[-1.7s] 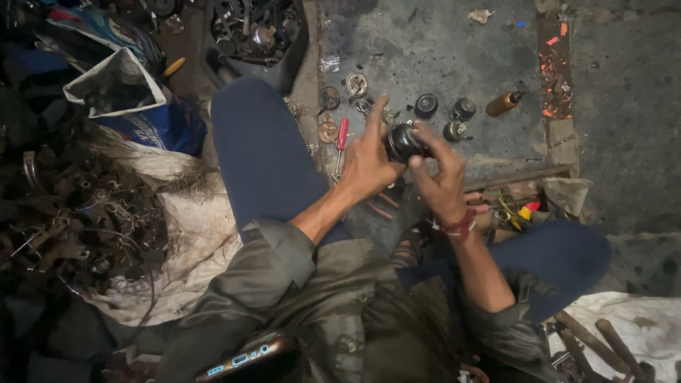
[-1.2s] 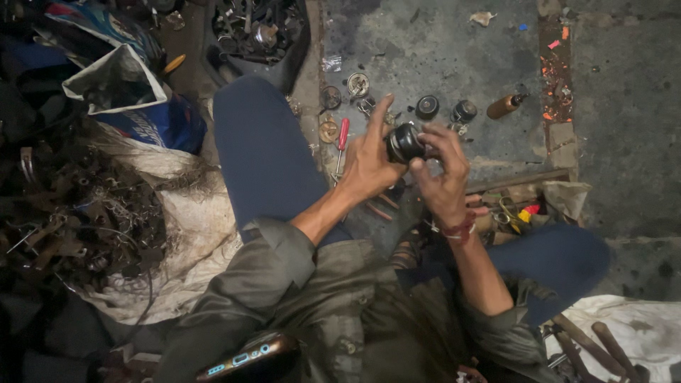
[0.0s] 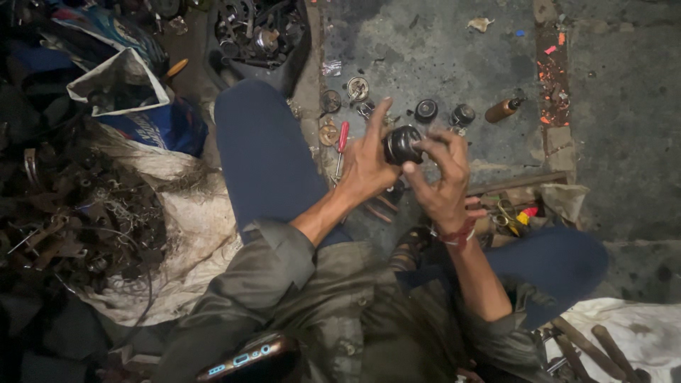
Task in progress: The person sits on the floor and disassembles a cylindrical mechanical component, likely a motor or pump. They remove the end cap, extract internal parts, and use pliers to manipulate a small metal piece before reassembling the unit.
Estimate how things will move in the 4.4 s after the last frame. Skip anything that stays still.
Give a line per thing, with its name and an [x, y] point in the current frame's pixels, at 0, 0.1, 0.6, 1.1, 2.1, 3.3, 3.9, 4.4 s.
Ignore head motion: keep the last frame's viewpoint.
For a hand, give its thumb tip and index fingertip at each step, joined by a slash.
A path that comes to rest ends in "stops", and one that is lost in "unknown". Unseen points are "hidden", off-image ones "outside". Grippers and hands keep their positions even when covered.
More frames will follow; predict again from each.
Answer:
right hand: [405, 164]/[418, 142] [405, 167]/[418, 146] [439, 151]/[446, 133] [453, 150]/[455, 134] [406, 176]/[426, 126] [423, 150]/[430, 131] [431, 146]/[437, 125] [423, 147]/[428, 129]

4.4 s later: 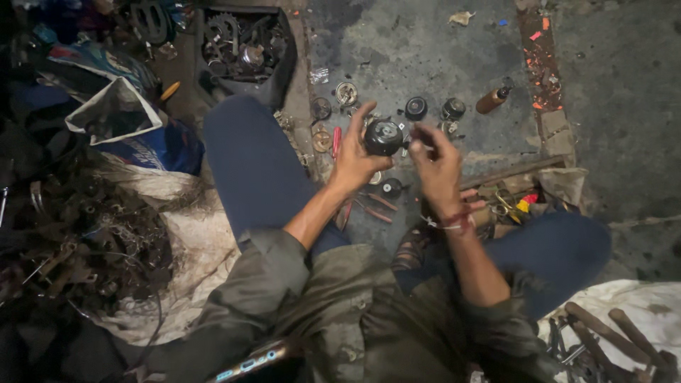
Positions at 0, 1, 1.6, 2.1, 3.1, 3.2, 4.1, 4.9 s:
black domed end cap: [383, 135] [389, 145] [391, 153] [396, 154] [401, 165] [400, 166] [389, 157] [369, 137]
round metal mechanism housing: [379, 146] [385, 153] [379, 153] [383, 155] hidden hidden [378, 160] [358, 145]
left hand: [391, 164]/[375, 101] [400, 177]/[385, 103] [396, 168]/[376, 103] [390, 160]/[382, 118] [383, 178]/[394, 116] [380, 179]/[388, 116] [390, 174]/[373, 110] [376, 151]/[345, 111]
right hand: [411, 141]/[415, 124] [413, 149]/[425, 124] [389, 178]/[418, 126] [385, 170]/[411, 128] [396, 163]/[404, 151] [397, 172]/[403, 154] [449, 147]/[447, 127] [446, 145]/[444, 134]

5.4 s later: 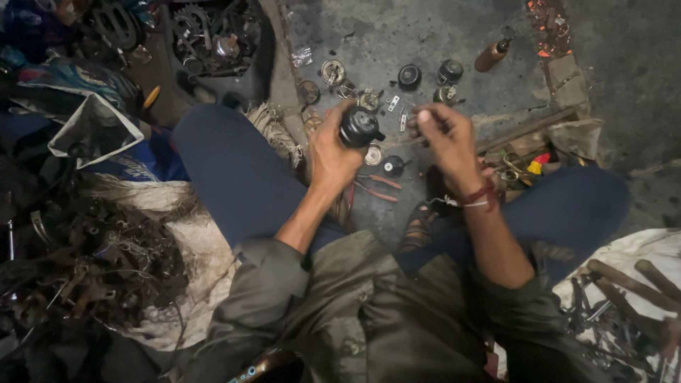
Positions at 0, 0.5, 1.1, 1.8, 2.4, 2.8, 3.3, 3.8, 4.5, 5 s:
black domed end cap: [361, 126] [363, 124] [385, 141] [397, 133] [372, 185] [362, 204] [358, 211] stops
round metal mechanism housing: [352, 134] [356, 133] [374, 143] [372, 139] [363, 124] stops
left hand: [367, 138]/[353, 96] [370, 136]/[359, 102] [373, 152]/[372, 99] [380, 145]/[365, 95] [386, 143]/[368, 104] [379, 139]/[358, 105] [382, 138]/[353, 102] [376, 143]/[359, 95] [384, 144]/[367, 91] [381, 144]/[363, 90]
right hand: [420, 116]/[413, 112] [417, 114]/[410, 109] [394, 151]/[394, 104] [382, 142]/[379, 112] [368, 202]/[364, 193] [361, 189]/[365, 177] [390, 127]/[388, 122] [394, 118]/[387, 118] [390, 123]/[385, 121] [390, 125]/[384, 119]

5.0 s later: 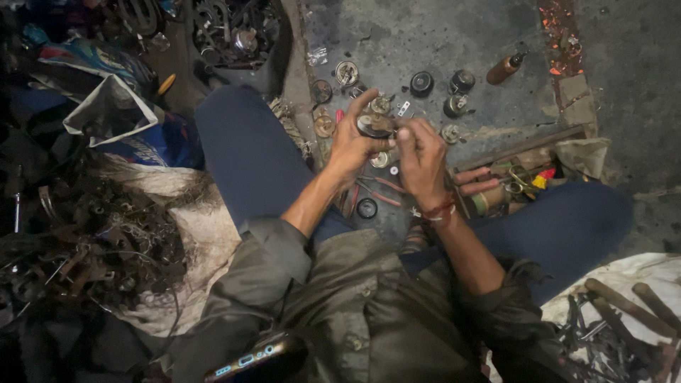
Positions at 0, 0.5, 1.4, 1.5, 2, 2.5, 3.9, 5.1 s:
round metal mechanism housing: [376, 126] [376, 124] [378, 126] [376, 127] [381, 131] [380, 129] [383, 133] [391, 138]
left hand: [392, 146]/[377, 91] [396, 141]/[376, 87] [397, 147]/[368, 81] [393, 149]/[366, 77] [407, 153]/[370, 75] [404, 153]/[372, 73] [399, 161]/[378, 85] [387, 139]/[386, 96]
right hand: [404, 126]/[397, 121] [393, 131]/[396, 118] [402, 132]/[394, 115] [391, 144]/[395, 114] [401, 145]/[398, 112] [397, 151]/[398, 114] [398, 153]/[399, 116] [395, 139]/[397, 127]

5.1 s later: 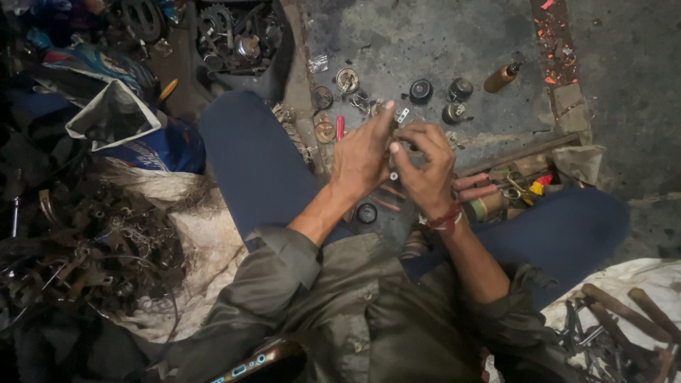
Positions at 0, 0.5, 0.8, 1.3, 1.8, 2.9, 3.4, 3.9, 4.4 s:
round metal mechanism housing: [392, 144] [393, 146] [393, 146] [387, 138] [389, 138] [391, 145] [387, 142] [379, 120] [357, 140]
small flat metal piece: hidden hidden hidden hidden hidden hidden [401, 143] [413, 137] [420, 133]
left hand: [388, 144]/[388, 102] [387, 144]/[395, 107] [390, 144]/[390, 104] [382, 152]/[375, 90] [383, 150]/[374, 91] [388, 156]/[393, 100] [381, 152]/[386, 93] [376, 141]/[374, 100] [359, 152]/[351, 125]
right hand: [395, 145]/[398, 132] [397, 145]/[400, 135] [397, 143]/[399, 126] [398, 144]/[412, 111] [397, 147]/[403, 123] [397, 153]/[398, 128] [403, 149]/[404, 128] [416, 146]/[426, 100] [425, 138]/[439, 87]

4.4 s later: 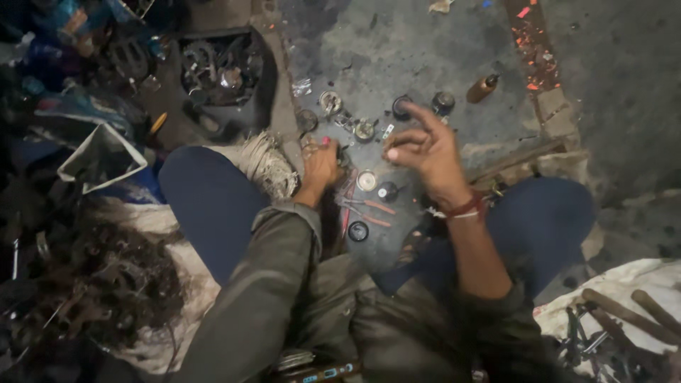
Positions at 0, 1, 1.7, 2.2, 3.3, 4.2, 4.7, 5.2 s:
small flat metal piece: [386, 150] [391, 138] [389, 134] [386, 135] [383, 110] [396, 115] [415, 134] [422, 141]
pliers with worn reddish-brown handles: [366, 211] [366, 211] [366, 211] [366, 211] hidden [451, 169] [440, 173] [443, 180]
left hand: [343, 169]/[334, 143] [391, 138]/[393, 127] [388, 138]/[390, 128] [383, 135]/[383, 126] [379, 120]/[381, 96] [389, 125]/[401, 106] [404, 139]/[410, 121] [413, 141]/[417, 125]
right hand: [391, 154]/[401, 106] [395, 145]/[416, 93] [393, 139]/[398, 131] [391, 141]/[394, 135] [359, 213]/[355, 197] [455, 203]/[474, 151] [454, 204]/[466, 160] [450, 212]/[461, 165]

